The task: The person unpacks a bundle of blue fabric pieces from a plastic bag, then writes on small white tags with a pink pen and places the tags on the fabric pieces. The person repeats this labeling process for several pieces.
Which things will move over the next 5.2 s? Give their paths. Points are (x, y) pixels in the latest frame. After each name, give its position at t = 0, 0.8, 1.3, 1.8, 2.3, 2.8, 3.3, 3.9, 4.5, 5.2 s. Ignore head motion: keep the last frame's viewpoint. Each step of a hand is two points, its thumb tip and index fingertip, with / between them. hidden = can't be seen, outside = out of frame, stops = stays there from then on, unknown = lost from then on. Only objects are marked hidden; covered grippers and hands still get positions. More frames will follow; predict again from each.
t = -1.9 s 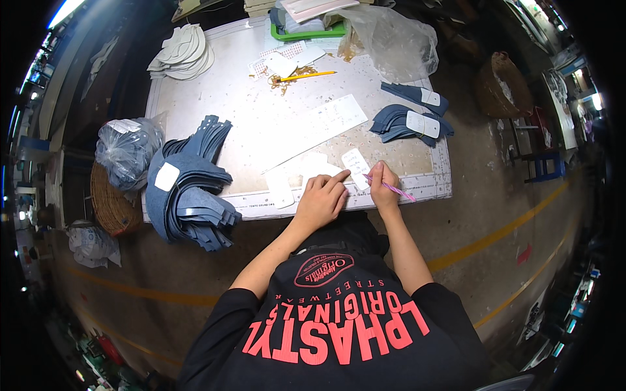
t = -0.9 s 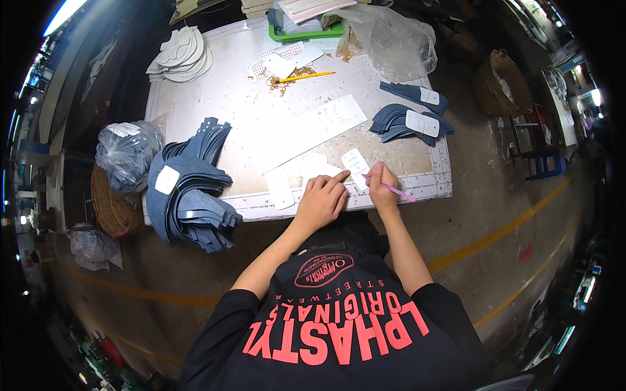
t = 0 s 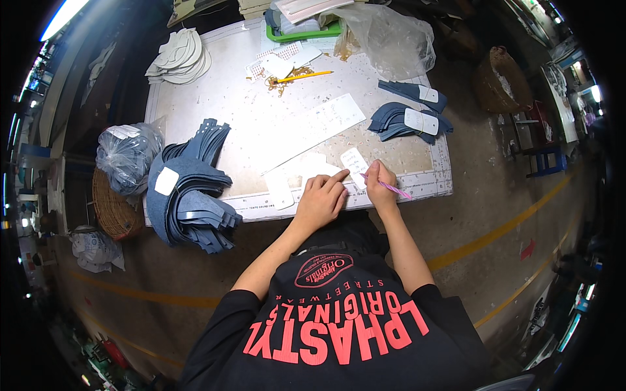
left hand: (344, 193)/(341, 188) (344, 193)/(340, 188) (345, 193)/(340, 188) (344, 196)/(341, 191) (347, 203)/(350, 192) (348, 201)/(354, 186) (347, 201)/(351, 189) (347, 200)/(353, 184) (346, 198)/(343, 193) (345, 196)/(343, 191)
right hand: (374, 162)/(370, 174) (374, 163)/(370, 174) (378, 162)/(372, 175) (377, 168)/(371, 181) (374, 168)/(368, 180) (371, 168)/(368, 179) (379, 164)/(372, 175) (366, 162)/(362, 171) (387, 164)/(375, 177) (368, 172)/(365, 181)

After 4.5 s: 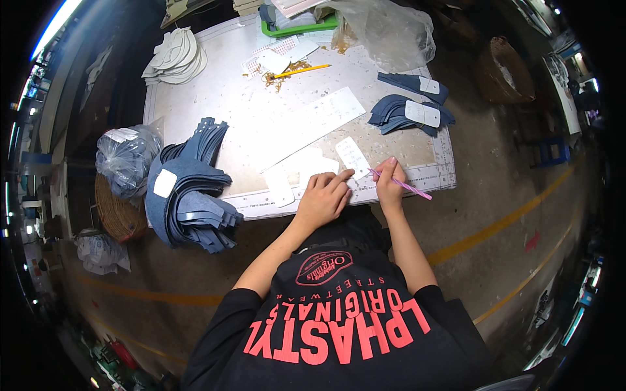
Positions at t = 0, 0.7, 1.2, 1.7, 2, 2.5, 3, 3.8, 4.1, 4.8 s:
pink pen: (402, 184) (389, 189) (389, 188) (390, 189) (391, 188) (392, 186) (394, 186) (397, 179) (388, 182) (364, 179)
right hand: (389, 158)/(377, 171) (370, 166)/(367, 175) (370, 166)/(367, 175) (372, 165)/(369, 173) (372, 164)/(369, 172) (378, 162)/(373, 173) (379, 162)/(375, 172) (385, 155)/(379, 169) (375, 157)/(383, 155) (354, 170)/(362, 149)

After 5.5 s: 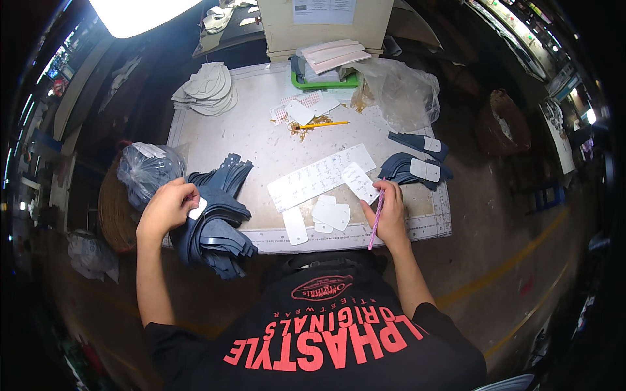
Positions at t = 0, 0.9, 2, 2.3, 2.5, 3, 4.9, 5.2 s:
pink pen: (377, 219) (364, 226) (243, 203) (240, 206) (240, 206) (225, 196) (417, 234) (407, 218)
white paper tag: (360, 183) (340, 189) (208, 194) (201, 198) (201, 199) (194, 200) (189, 202) (189, 202)
white paper tag: (332, 214) (332, 214) hidden hidden hidden hidden (386, 222) (381, 218)
left hand: (192, 205)/(192, 201) (176, 201)/(174, 197) (177, 199)/(178, 197) (181, 199)/(180, 197) (174, 199)/(174, 197) (175, 199)/(173, 197) (366, 243)/(380, 225) (365, 241)/(379, 223)
right hand: (363, 203)/(376, 185) (346, 209)/(356, 189) (228, 202)/(219, 180) (222, 200)/(211, 185) (221, 199)/(210, 183) (220, 201)/(201, 183) (404, 216)/(405, 213) (384, 202)/(385, 209)

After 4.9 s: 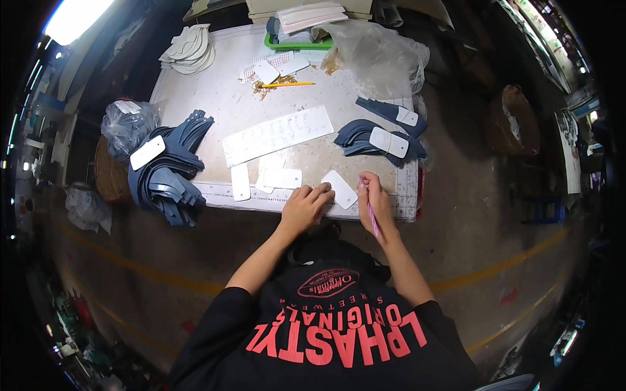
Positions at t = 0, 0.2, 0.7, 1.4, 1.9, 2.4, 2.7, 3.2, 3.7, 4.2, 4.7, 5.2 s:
pink pen: (371, 210) (364, 191) (348, 185) (351, 185) (350, 184) (350, 184) (353, 182) (353, 181) (354, 181) (354, 178) (355, 192) (356, 191)
right hand: (357, 186)/(360, 184) (339, 168)/(341, 176) (329, 167)/(330, 174) (331, 164)/(331, 173) (332, 164)/(331, 170) (332, 164)/(330, 171) (334, 163)/(332, 170) (337, 161)/(336, 170) (337, 161)/(335, 169) (340, 158)/(337, 167) (336, 171)/(335, 180) (337, 170)/(336, 178)

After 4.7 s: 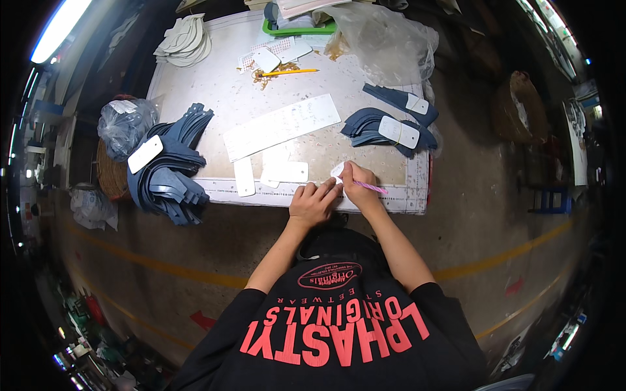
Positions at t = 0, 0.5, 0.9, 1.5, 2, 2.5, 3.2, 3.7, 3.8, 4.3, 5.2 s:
right hand: (344, 164)/(343, 173) (345, 164)/(344, 171) (347, 162)/(345, 170) (350, 160)/(347, 168) (355, 157)/(350, 167) (349, 167)/(347, 177) (351, 167)/(349, 176) (351, 167)/(349, 174) (351, 167)/(349, 174) (353, 167)/(350, 173) (356, 164)/(353, 170)

